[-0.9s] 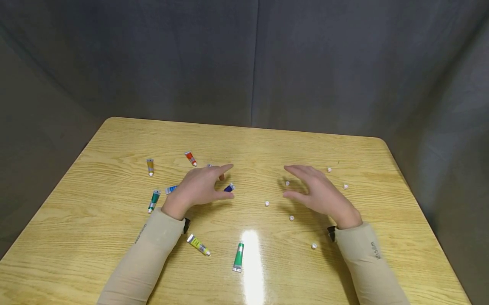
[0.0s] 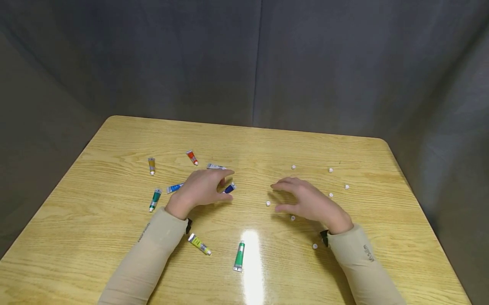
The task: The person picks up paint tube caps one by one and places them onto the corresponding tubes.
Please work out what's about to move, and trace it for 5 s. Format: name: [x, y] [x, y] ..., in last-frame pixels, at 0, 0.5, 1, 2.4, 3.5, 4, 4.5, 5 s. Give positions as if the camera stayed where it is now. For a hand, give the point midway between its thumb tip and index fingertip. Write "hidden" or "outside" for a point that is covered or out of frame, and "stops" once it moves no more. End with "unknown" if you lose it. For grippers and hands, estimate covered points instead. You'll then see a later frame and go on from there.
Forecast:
dark blue paint tube: [228, 189] [228, 189] [228, 189] [232, 190] [236, 181] [236, 180] stops
small white cap: [268, 203] [268, 203] [268, 203] [276, 198] [289, 186] stops
left hand: [235, 184] [234, 185] [233, 186] [233, 189] [240, 180] [240, 179] [239, 181] [240, 175]
right hand: [273, 196] [268, 201] [267, 205] [275, 198] [288, 187] [287, 184] stops

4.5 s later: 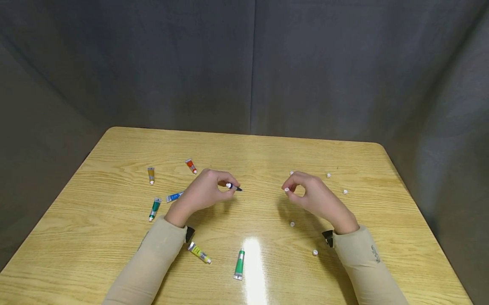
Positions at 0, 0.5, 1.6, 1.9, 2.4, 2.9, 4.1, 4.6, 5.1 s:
dark blue paint tube: [234, 187] [232, 184] [239, 181] [243, 183] [246, 185] [250, 188] [254, 192] [256, 195] [256, 195]
small white cap: [287, 190] [287, 190] [286, 186] [285, 187] [278, 188] [274, 191] [271, 191] [269, 194] [269, 194]
left hand: [238, 187] [239, 181] [240, 181] [244, 183] [247, 186] [252, 188] [254, 191] stops
right hand: [284, 189] [283, 189] [284, 185] [283, 187] [277, 187] [274, 190] [272, 190] [270, 193] [269, 194]

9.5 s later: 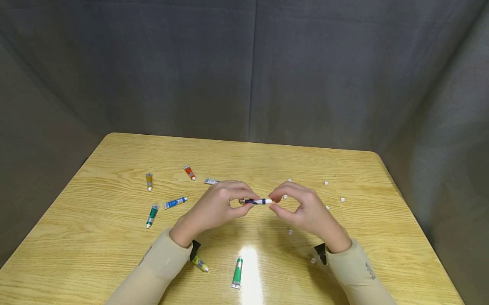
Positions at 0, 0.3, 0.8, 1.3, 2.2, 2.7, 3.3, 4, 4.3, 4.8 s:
dark blue paint tube: [256, 202] [256, 202] [256, 203] [255, 202] [256, 204] [256, 205] [256, 202] [250, 190] [250, 190] [250, 180]
small white cap: [269, 201] [269, 201] [269, 203] [268, 202] [269, 203] [267, 204] [268, 201] [261, 189] [260, 190] [260, 180]
left hand: [256, 201] [256, 202] [256, 203] [256, 202] [259, 204] [258, 206] [260, 201] [253, 190] [253, 189] [252, 182]
right hand: [269, 201] [270, 202] [268, 203] [268, 202] [268, 203] [266, 204] [267, 202] [284, 197] [285, 201] [290, 210]

